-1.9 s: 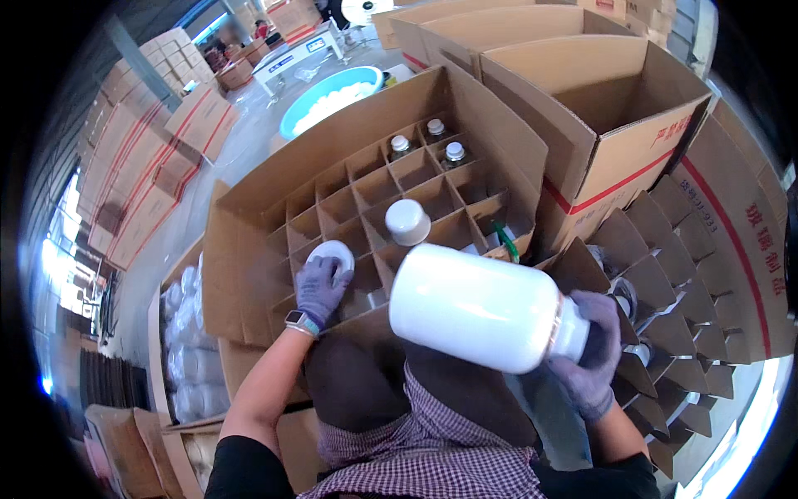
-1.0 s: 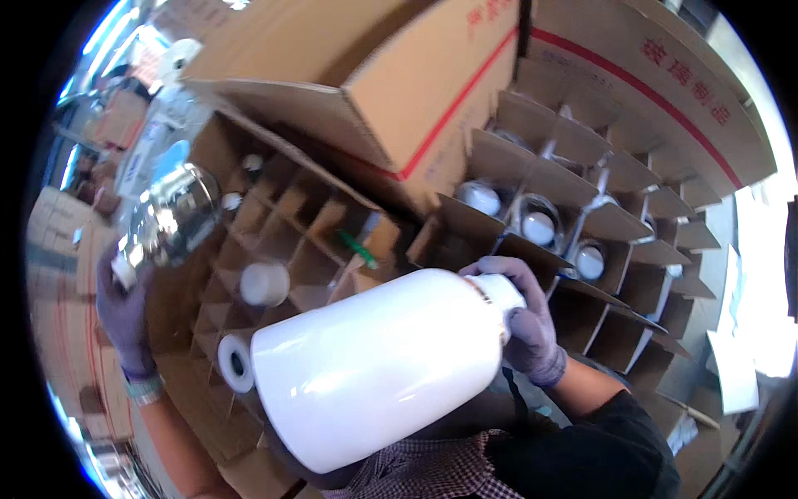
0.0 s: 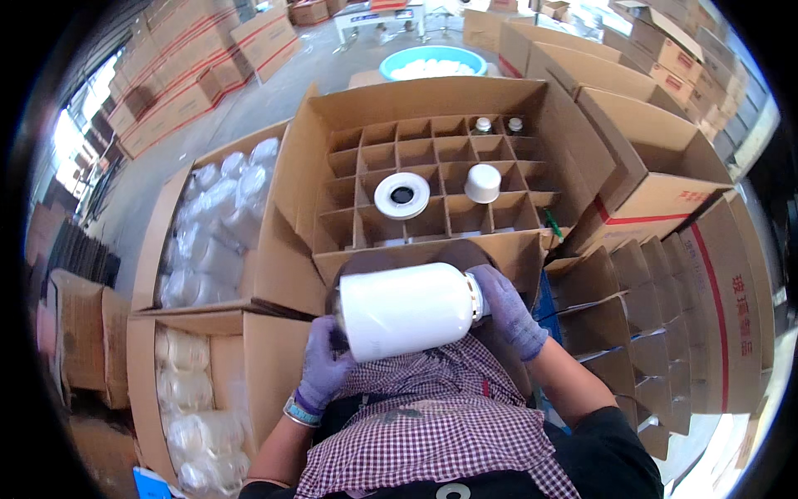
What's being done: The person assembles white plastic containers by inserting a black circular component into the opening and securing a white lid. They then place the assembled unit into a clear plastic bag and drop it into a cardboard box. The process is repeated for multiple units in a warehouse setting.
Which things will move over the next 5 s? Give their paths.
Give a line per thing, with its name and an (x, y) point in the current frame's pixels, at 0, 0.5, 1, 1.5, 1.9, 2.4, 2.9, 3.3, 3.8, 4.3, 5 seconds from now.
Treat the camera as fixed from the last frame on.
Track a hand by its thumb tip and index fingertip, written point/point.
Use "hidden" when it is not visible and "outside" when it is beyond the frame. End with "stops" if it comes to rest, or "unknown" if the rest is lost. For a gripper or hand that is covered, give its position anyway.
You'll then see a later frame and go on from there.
white thermos shell with handle: (407, 311) (394, 324) (390, 345) (368, 352) (374, 327) (324, 251) (339, 256) (400, 303) (418, 295) stops
white cup-shaped thermos lid: (483, 182) (483, 182) (483, 182) (483, 182) (483, 182) (480, 188) (443, 245) (436, 300) (429, 356) stops
white round base with black center: (401, 195) (401, 195) (401, 195) (401, 195) (401, 195) (401, 195) (401, 195) (400, 194) (375, 206) (391, 185) (401, 181)
silver glass liner with white stopper: (337, 306) (519, 331) (494, 330) (457, 347) (457, 297) (355, 210) (375, 243) (396, 276) (414, 261) hidden hidden
left hand: (366, 349)/(344, 324) (393, 327)/(363, 271) (402, 343)/(373, 285) (384, 347)/(355, 290) (377, 324)/(350, 270) (290, 289)/(307, 270) (295, 304)/(293, 283) (394, 319)/(381, 296) (352, 209)/(344, 190) (419, 232)/(378, 162) (410, 261)/(388, 197)
right hand: (469, 298)/(467, 274) (447, 372)/(485, 260) (442, 402)/(454, 272) (413, 407)/(436, 300) (428, 336)/(437, 256) (475, 183)/(471, 167) (445, 257)/(437, 219) (420, 221)/(421, 199) (401, 177)/(385, 179) (390, 194)/(391, 155) (409, 186)/(404, 157)

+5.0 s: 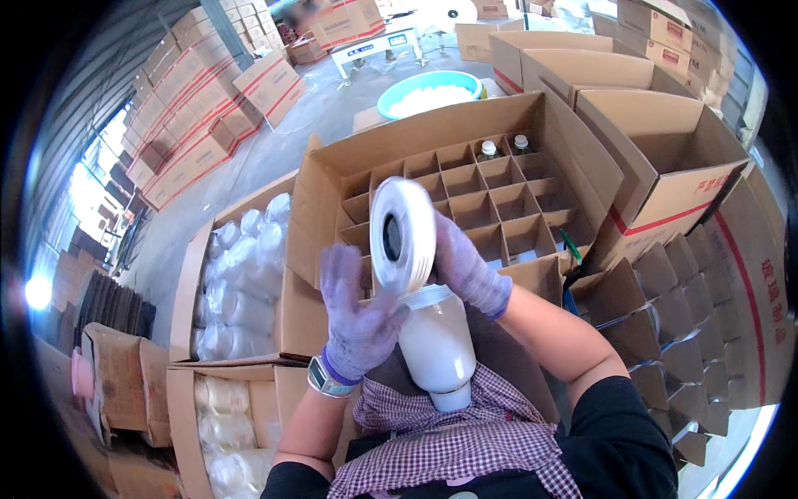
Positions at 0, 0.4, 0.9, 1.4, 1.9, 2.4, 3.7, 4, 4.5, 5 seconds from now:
white thermos shell with handle: (436, 343) (436, 343) (434, 345) (439, 359) (437, 329) (451, 367) (470, 350) (477, 351) (434, 331) (440, 335)
white cup-shaped thermos lid: (451, 397) (451, 397) (451, 399) (454, 408) (450, 398) hidden (442, 408) (447, 410) (432, 399) (450, 400)
white round base with black center: (401, 236) (394, 257) (422, 297) (428, 307) (425, 276) (441, 324) (487, 310) (483, 309) (424, 278) (434, 281)
clear plastic bag: hidden hidden hidden hidden hidden hidden (237, 276) (257, 263) (208, 205) (364, 122)
left hand: (416, 317)/(379, 268) (393, 288)/(375, 248) (389, 308)/(413, 302) (406, 341)/(428, 320) (398, 288)/(391, 269) (434, 375)/(424, 345) (312, 302)/(289, 279) (264, 251)/(257, 260) (194, 224)/(195, 193) (359, 205)/(269, 146)
right hand: (406, 244)/(397, 216) (416, 242)/(417, 263) (445, 295)/(431, 292) (450, 293)/(435, 304) (454, 281)/(440, 260) (445, 356)/(431, 318) (462, 303)/(448, 282) (446, 309)/(445, 308) (395, 279)/(376, 242) (399, 191)/(414, 163)

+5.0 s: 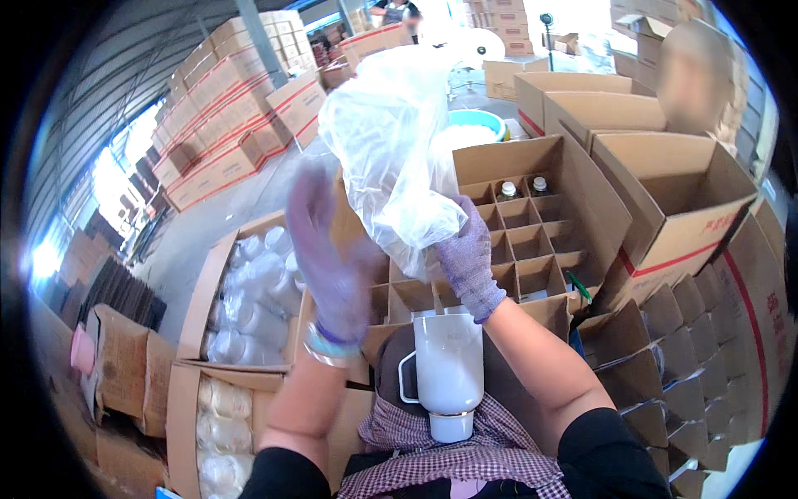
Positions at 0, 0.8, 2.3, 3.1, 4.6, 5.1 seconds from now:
white thermos shell with handle: (449, 364) (449, 364) (563, 346) (673, 446) hidden hidden
clear plastic bag: (393, 160) (418, 269) (605, 355) (674, 443) hidden hidden
white thermos shell with handle: hidden hidden hidden hidden (445, 401) (350, 340)
white cup-shaped thermos lid: hidden hidden hidden hidden (528, 389) (458, 271)
white round base with black center: hidden hidden hidden hidden (384, 415) (303, 367)
left hand: (387, 237)/(306, 173) (389, 297)/(401, 303) (542, 427)/(545, 415) (334, 317)/(334, 298) (390, 437)/(370, 395) (296, 356)/(301, 346)
right hand: (420, 226)/(435, 201) (479, 313)/(479, 307) (560, 407)/(617, 384) (683, 442)/(698, 445) (518, 398)/(530, 367) (475, 294)/(468, 251)

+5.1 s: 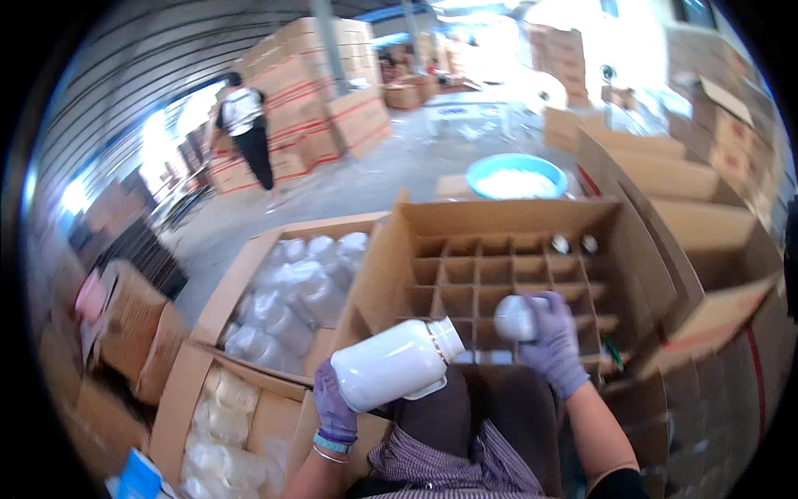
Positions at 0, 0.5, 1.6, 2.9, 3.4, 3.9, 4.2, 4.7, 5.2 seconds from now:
white thermos shell with handle: (393, 363) (391, 344) (412, 378) (626, 359) (591, 386) (603, 385) (617, 378) (519, 424) (517, 412)
white cup-shaped thermos lid: (516, 318) (572, 313) stops
white round base with black center: (340, 380) (350, 346) (330, 380) (504, 329) stops
silver glass liner with white stopper: (560, 245) (560, 245) (560, 245) (560, 245) (564, 245) (572, 222) (535, 318) (452, 457) (476, 454)
left hand: (334, 367)/(340, 358) (389, 353)/(353, 333) (334, 388)/(331, 363) (515, 357)/(515, 331) (571, 253)/(561, 239) (569, 227)/(564, 200) (531, 345)/(527, 273) (434, 455)/(435, 412) (484, 414)/(485, 386)
right hand: (526, 342)/(529, 300) (562, 323)/(576, 290) (493, 390)/(502, 337) (652, 391)/(673, 376) (640, 374)/(656, 369) (652, 380)/(655, 374) (665, 386)/(659, 377) (574, 373)/(567, 365) (571, 410)/(575, 390)

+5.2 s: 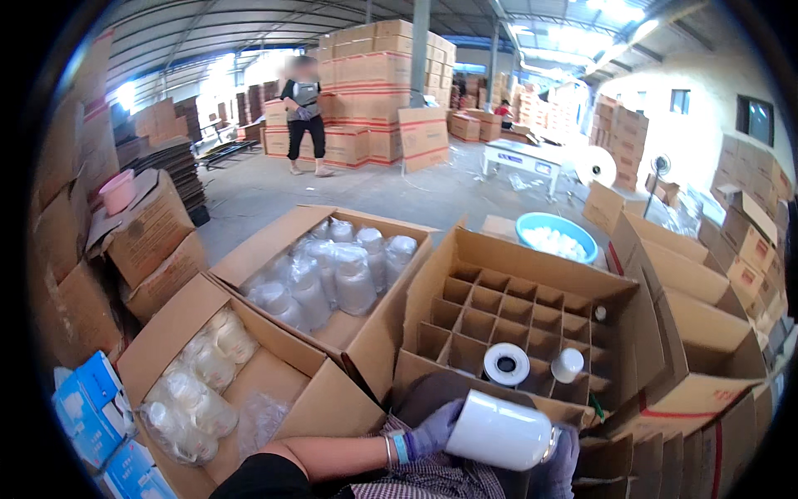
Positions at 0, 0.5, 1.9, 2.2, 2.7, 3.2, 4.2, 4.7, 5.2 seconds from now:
white thermos shell with handle: (501, 432) (440, 420) (423, 379) (425, 389) (425, 391) (424, 389) (477, 413) (467, 426) (467, 426)
white cup-shaped thermos lid: (567, 364) (567, 364) (510, 395) (482, 423) (482, 423) (485, 419) hidden hidden hidden
white round base with black center: (506, 364) (506, 364) (506, 364) (506, 364) (506, 364) (506, 364) (485, 366) (517, 333) (501, 321)
silver glass liner with white stopper: (475, 451) (523, 442) hidden hidden hidden hidden hidden (495, 392) (495, 392)
left hand: (474, 425)/(479, 403) (446, 445)/(462, 398) (391, 378)/(400, 372) (395, 396)/(396, 385) (392, 398)/(394, 389) (388, 396)/(391, 389) (482, 423)/(483, 407) (459, 336)/(455, 326) (484, 320)/(501, 325)
right hand: (548, 441)/(553, 426) (505, 460)/(543, 411) (513, 408)/(523, 377) (460, 439)/(489, 408) (459, 440)/(489, 406) (463, 440)/(496, 407) (478, 386)/(475, 356) (519, 343)/(521, 327) (507, 341)/(517, 306)

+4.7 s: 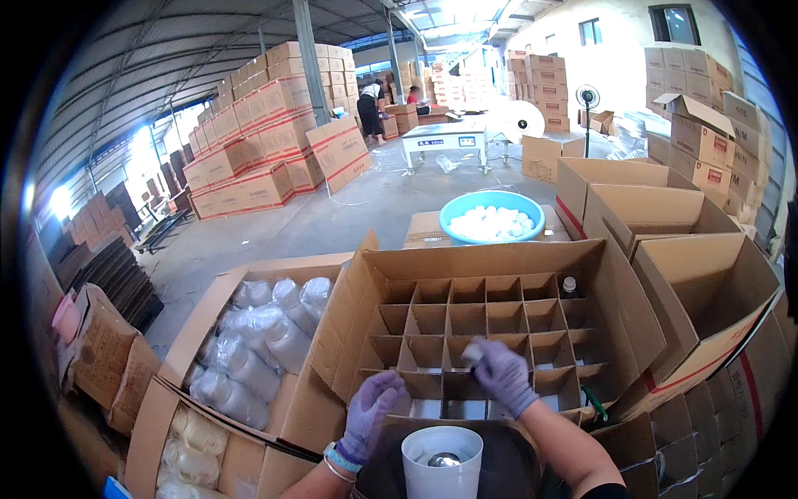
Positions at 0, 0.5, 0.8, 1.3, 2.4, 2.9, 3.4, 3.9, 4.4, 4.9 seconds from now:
white thermos shell with handle: (441, 467) (441, 467) (441, 467) (441, 467) (444, 474) (456, 469) (457, 474) (440, 484) (466, 498) outside
white round base with black center: (474, 354) (422, 378) (464, 386) (421, 407) (443, 438) (460, 437) (457, 444) (439, 459) (478, 466) (477, 486)
left hand: (392, 391)/(391, 374) (388, 394)/(432, 374) (461, 436)/(458, 390) (429, 455)/(427, 389) (419, 443)/(441, 439) (445, 435)/(460, 429) (433, 462)/(445, 444) (447, 440)/(454, 423) outside/(436, 472) outside/(436, 485)
right hand: (479, 366)/(476, 346) (437, 403)/(433, 359) (451, 404)/(453, 369) (448, 402)/(450, 381) (468, 441)/(456, 438) (483, 421)/(465, 419) (483, 448)/(469, 441) (453, 498)/(428, 474) (448, 493)/(443, 453) outside

